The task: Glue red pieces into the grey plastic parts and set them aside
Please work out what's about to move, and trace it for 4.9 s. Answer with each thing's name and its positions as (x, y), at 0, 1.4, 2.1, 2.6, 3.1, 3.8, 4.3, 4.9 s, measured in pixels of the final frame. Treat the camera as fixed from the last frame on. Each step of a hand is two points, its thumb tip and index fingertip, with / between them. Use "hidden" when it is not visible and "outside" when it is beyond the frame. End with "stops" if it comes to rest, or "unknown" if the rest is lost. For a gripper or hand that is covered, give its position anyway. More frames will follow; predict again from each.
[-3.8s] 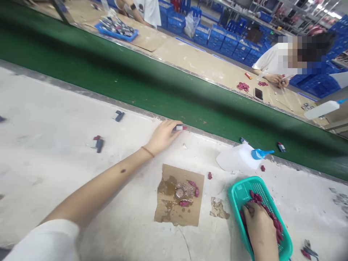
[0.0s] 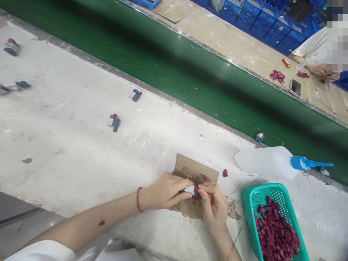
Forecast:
grey and navy plastic part: (189, 190) (206, 118) (287, 141) stops
grey and navy plastic part: (136, 95) (136, 95) (143, 94) (184, 167) (189, 178) (193, 184) (194, 185) (214, 133)
small red plastic piece: (196, 191) (212, 115) (294, 142) stops
small red plastic piece: hidden hidden (232, 200) (194, 191) (198, 190) (205, 188) (203, 188) (223, 137)
left hand: (191, 195)/(191, 192) (201, 121)/(203, 118) (152, 99)/(151, 100) (189, 161)/(191, 160) (191, 178)/(193, 169) (194, 188)/(192, 181) (195, 189)/(192, 184) (210, 135)/(211, 132)
right hand: (201, 189)/(196, 195) (263, 212)/(256, 210) (226, 195)/(220, 189) (196, 187)/(191, 190) (194, 189)/(189, 193) (207, 186)/(204, 184) (200, 188)/(196, 189) (220, 183)/(215, 174)

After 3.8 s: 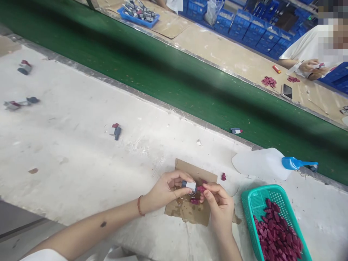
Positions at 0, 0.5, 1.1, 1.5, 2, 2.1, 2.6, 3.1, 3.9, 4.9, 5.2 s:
grey and navy plastic part: (190, 186) (191, 188) (209, 138) (210, 114) stops
small red plastic piece: (201, 189) (199, 189) (217, 141) (216, 113) stops
left hand: (192, 191)/(190, 185) (193, 192)/(191, 188) (206, 139)/(207, 136) (206, 144)/(214, 134) (205, 146)/(212, 133) (204, 145)/(212, 132) (204, 144)/(213, 129) (204, 127)/(211, 129) (212, 145)/(222, 147) (183, 119)/(194, 117) (179, 117)/(190, 115)
right hand: (205, 189)/(201, 187) (198, 191)/(194, 192) (218, 186)/(213, 177) (222, 175)/(217, 171) (198, 143)/(192, 135) (191, 139)/(183, 133) (190, 139)/(179, 135) (210, 128)/(202, 126) unknown

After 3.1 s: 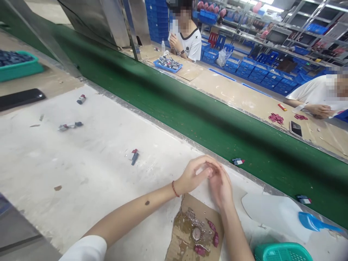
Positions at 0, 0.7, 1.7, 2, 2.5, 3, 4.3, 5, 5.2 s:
left hand: (214, 169)/(220, 169) (222, 192)/(231, 193) (193, 153)/(204, 153) (189, 150)/(200, 151) (185, 145)/(192, 149) (185, 147)/(193, 153) (186, 151)/(195, 157) (189, 152)/(197, 159) (190, 153)/(197, 159)

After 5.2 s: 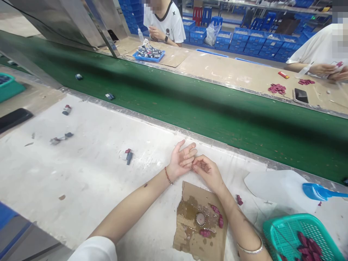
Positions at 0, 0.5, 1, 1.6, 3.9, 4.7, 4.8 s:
left hand: (185, 142)/(191, 147) (184, 142)/(192, 147) (181, 140)/(188, 144) (193, 147)/(200, 145) (226, 208)/(238, 200) (228, 199)/(219, 197) (227, 195)/(217, 193)
right hand: (191, 165)/(194, 166) (190, 166)/(194, 167) (192, 164)/(193, 162) (194, 163)/(191, 155) (198, 180)/(208, 165) (211, 159)/(200, 172) (211, 158)/(202, 170)

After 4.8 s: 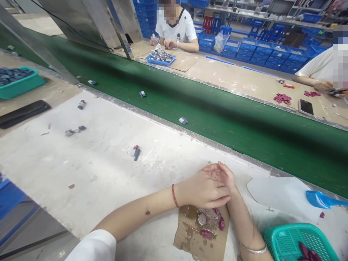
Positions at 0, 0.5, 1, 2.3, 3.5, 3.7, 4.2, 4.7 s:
grey and navy plastic part: (183, 120) (183, 120) (183, 120) (207, 174) (195, 173) (194, 170) (193, 170) (190, 171)
small red plastic piece: hidden hidden hidden hidden (204, 216) (196, 216) (197, 216) (208, 209)
left hand: (230, 198)/(220, 196) (224, 190)/(217, 189) (216, 174)/(217, 177) (211, 177)/(210, 169) (204, 180)/(205, 173) (202, 176)/(206, 169) (201, 174)/(207, 169) (203, 178)/(206, 178)
right hand: (217, 161)/(207, 172) (216, 161)/(202, 169) (218, 160)/(206, 163) (301, 250)/(295, 248) (209, 223)/(204, 220) (206, 225)/(200, 221) (206, 224)/(199, 221) (216, 212)/(213, 210)

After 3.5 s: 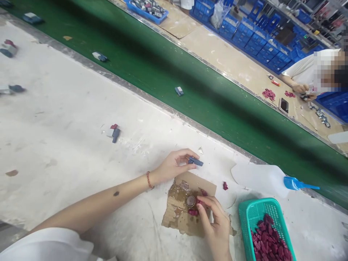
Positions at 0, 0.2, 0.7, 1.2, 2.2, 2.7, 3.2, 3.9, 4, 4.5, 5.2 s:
grey and navy plastic part: (195, 161) (193, 158) (193, 158) (190, 159) (198, 170) (199, 173) (207, 164) (242, 127) stops
grey and navy plastic part: (179, 91) (179, 91) (179, 91) (179, 91) (179, 91) (179, 91) (179, 91) (210, 127) (214, 132) (232, 152) (191, 177)
small red plastic piece: (198, 201) (191, 200) (190, 200) (203, 194) (203, 173) (204, 175) (214, 164) (246, 126) stops
small red plastic piece: hidden hidden hidden hidden hidden hidden hidden hidden hidden (237, 214) (192, 206)
left hand: (199, 167)/(199, 160) (198, 163)/(200, 155) (197, 161)/(202, 156) (198, 165)/(199, 164) (199, 175)/(207, 174) (198, 178)/(207, 176) (200, 165)/(204, 161) (236, 135)/(243, 133) (240, 136)/(243, 136) (224, 148)/(223, 148) (192, 175)/(191, 166)
right hand: (199, 204)/(195, 201) (196, 206)/(191, 202) (196, 205)/(190, 202) (208, 195)/(203, 193) (207, 176)/(203, 174) (205, 175)/(201, 178) (226, 188)/(219, 179) (249, 225)/(242, 220) (249, 225)/(245, 222) (247, 219)/(241, 214) (196, 208)/(188, 206)

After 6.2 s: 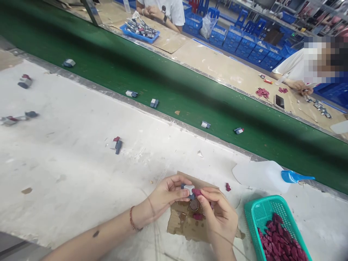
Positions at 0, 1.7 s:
grey and navy plastic part: (189, 191) (219, 128)
grey and navy plastic part: (206, 125) (178, 140)
small red plastic piece: (197, 193) (224, 132)
left hand: (192, 192)/(189, 186) (190, 133)/(194, 127)

